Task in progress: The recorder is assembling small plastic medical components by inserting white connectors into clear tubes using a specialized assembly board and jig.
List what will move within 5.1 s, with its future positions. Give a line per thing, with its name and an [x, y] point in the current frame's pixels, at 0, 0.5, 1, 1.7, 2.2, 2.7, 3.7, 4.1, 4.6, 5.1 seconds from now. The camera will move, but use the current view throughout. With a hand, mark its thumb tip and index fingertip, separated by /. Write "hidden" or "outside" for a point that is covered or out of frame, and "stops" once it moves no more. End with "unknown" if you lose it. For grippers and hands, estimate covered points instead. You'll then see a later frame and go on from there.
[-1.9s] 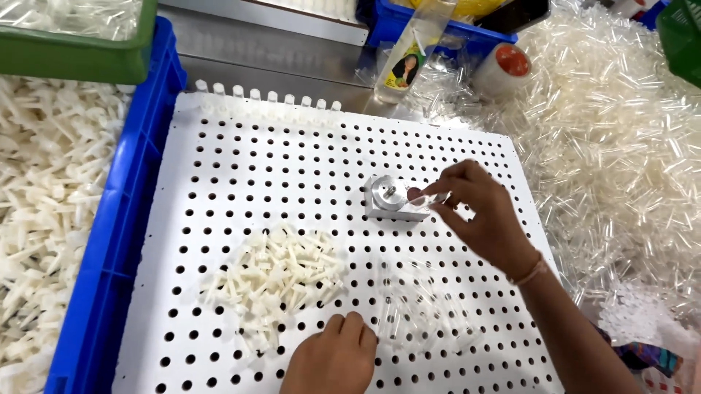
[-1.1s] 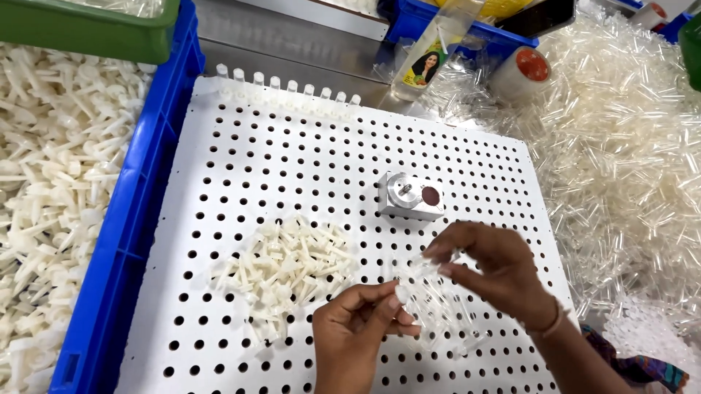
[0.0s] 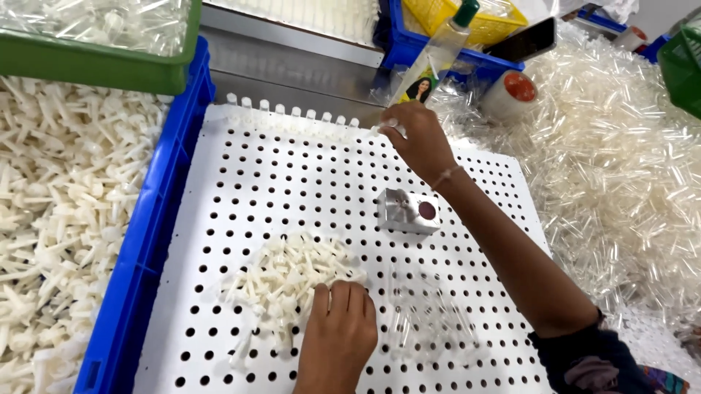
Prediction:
clear plastic tube: [388, 124] [364, 126] stops
clear plastic tube: hidden hidden hidden [437, 203] [438, 210] [422, 287] [420, 184] [383, 123] stops
white plastic connector: hidden hidden hidden hidden hidden [401, 296] [401, 186] [376, 132] hidden hidden
left hand: [353, 316]/[353, 294] [364, 321]/[365, 300] [364, 340]/[356, 343] [389, 341]/[398, 321] [398, 311]/[404, 300] [391, 296]/[400, 291] [367, 269]/[376, 234] [353, 289]/[356, 270] [373, 323]/[370, 304] [367, 335]/[366, 332]
right hand: [381, 129]/[385, 120] [358, 137]/[365, 123] [397, 270]/[385, 268] [439, 211]/[440, 196] [441, 223]/[440, 207] [433, 296]/[431, 281] [417, 190]/[418, 185] [379, 133]/[385, 117] [422, 277]/[422, 261] [446, 203]/[446, 191]

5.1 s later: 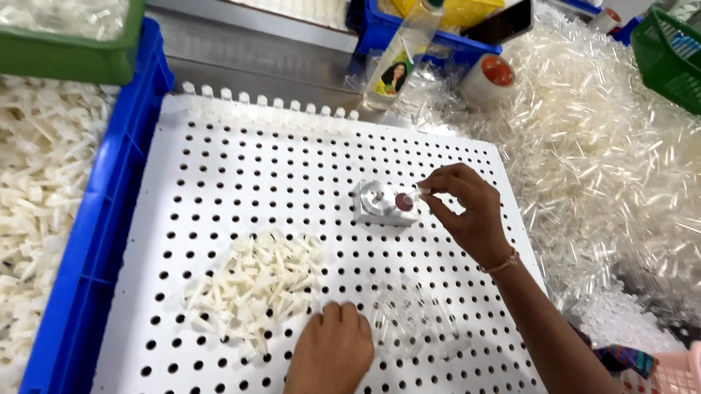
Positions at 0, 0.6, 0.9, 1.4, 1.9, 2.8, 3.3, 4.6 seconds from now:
clear plastic tube: [416, 196] [419, 212] [406, 274] [409, 282] [410, 185] [364, 119] stops
white plastic connector: hidden hidden [383, 286] [390, 292] [392, 190] hidden hidden hidden
clear plastic tube: hidden hidden hidden hidden hidden hidden [381, 266] [421, 241]
left hand: [348, 335]/[346, 331] [385, 311]/[390, 299] [373, 289]/[380, 281] [379, 290]/[387, 286] [343, 274]/[351, 241] [339, 305]/[346, 287] [331, 309]/[351, 256] [380, 279]/[387, 269]
right hand: [422, 196]/[422, 184] [425, 218]/[422, 203] [421, 273]/[420, 257] [421, 280]/[421, 267] [407, 186]/[410, 186] [381, 285]/[392, 265] [385, 278]/[377, 261] [431, 243]/[429, 225]

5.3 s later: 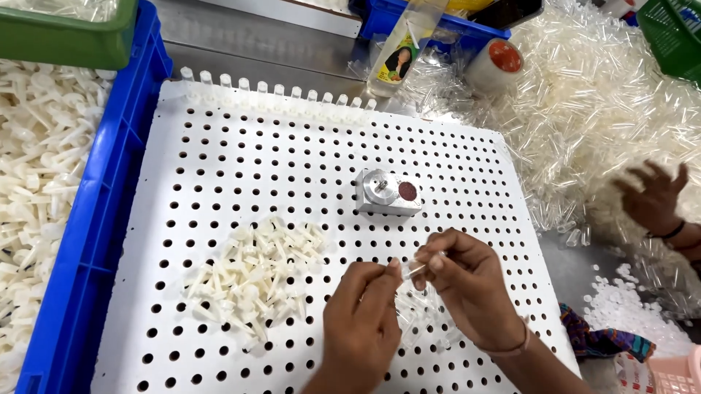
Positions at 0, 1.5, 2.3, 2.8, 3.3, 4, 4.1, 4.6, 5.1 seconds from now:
clear plastic tube: [422, 265] [370, 106] stops
clear plastic tube: hidden hidden [431, 188] [421, 188] [426, 248] [428, 255] [422, 249] [415, 115] [406, 110]
white plastic connector: hidden hidden hidden hidden [403, 257] [406, 262] [400, 256] [396, 119] hidden
left hand: [385, 284]/[390, 265] [339, 271]/[367, 220] [351, 283]/[360, 275] [389, 264]/[395, 254] [392, 258]/[403, 253] [400, 264]/[409, 261] [393, 262]/[400, 258] [297, 209]/[303, 191] [300, 219]/[308, 215]
right hand: [432, 261]/[430, 251] [403, 273]/[412, 254] [433, 196]/[426, 180] [417, 204]/[418, 181] [427, 256]/[425, 243] [425, 263]/[427, 252] [417, 258]/[419, 249] [405, 118]/[413, 109] [394, 121]/[406, 80]

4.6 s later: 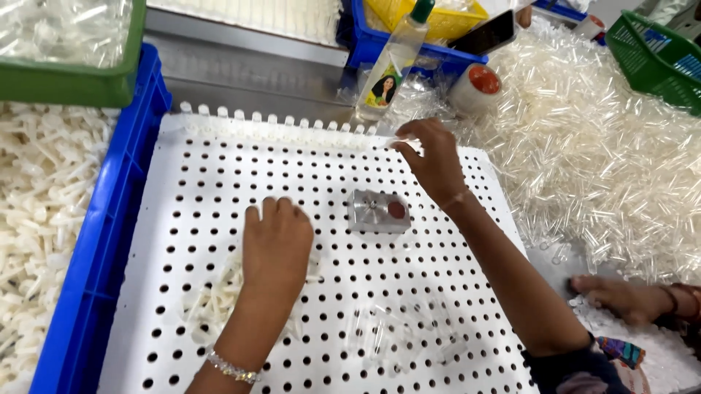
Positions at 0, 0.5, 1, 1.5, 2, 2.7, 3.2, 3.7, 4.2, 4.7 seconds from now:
clear plastic tube: [403, 141] [394, 136] [385, 131] stops
clear plastic tube: hidden hidden hidden [428, 205] [406, 200] [413, 253] [424, 263] [429, 151] [397, 130] [397, 130]
white plastic connector: hidden hidden hidden hidden hidden [392, 265] [404, 271] [412, 154] hidden hidden
left hand: [295, 232]/[301, 215] [298, 241]/[306, 237] [341, 284]/[355, 260] [372, 284]/[371, 283] [383, 279]/[392, 269] [383, 265]/[393, 260] [398, 274]/[406, 268] [294, 244]/[306, 202] [251, 266]/[261, 264] [311, 281]/[323, 265]
right hand: [395, 143]/[402, 135] [384, 146]/[394, 109] [402, 259]/[395, 243] [422, 220]/[422, 202] [410, 215]/[403, 195] [422, 263]/[419, 249] [428, 273]/[425, 260] [420, 161]/[424, 149] [398, 164]/[407, 147] [412, 291]/[411, 276]

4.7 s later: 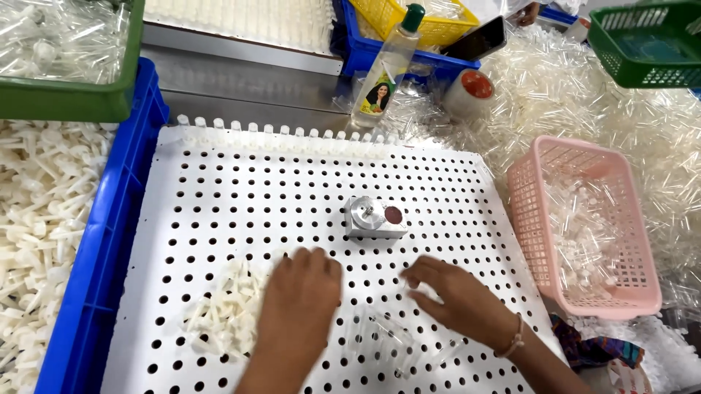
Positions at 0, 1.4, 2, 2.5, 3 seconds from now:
clear plastic tube: hidden [405, 255] [417, 268] [416, 270] [422, 185]
white plastic connector: hidden [380, 267] [396, 279] [395, 277] [405, 190]
left hand: [309, 293]/[320, 277] [369, 272]/[378, 265] [386, 279]/[393, 272] [390, 280]/[398, 274] [356, 245]/[369, 213]
right hand: [411, 300]/[409, 285] [414, 260]/[412, 243] [424, 274]/[424, 259] [419, 274]/[424, 262] [418, 191]/[419, 189]

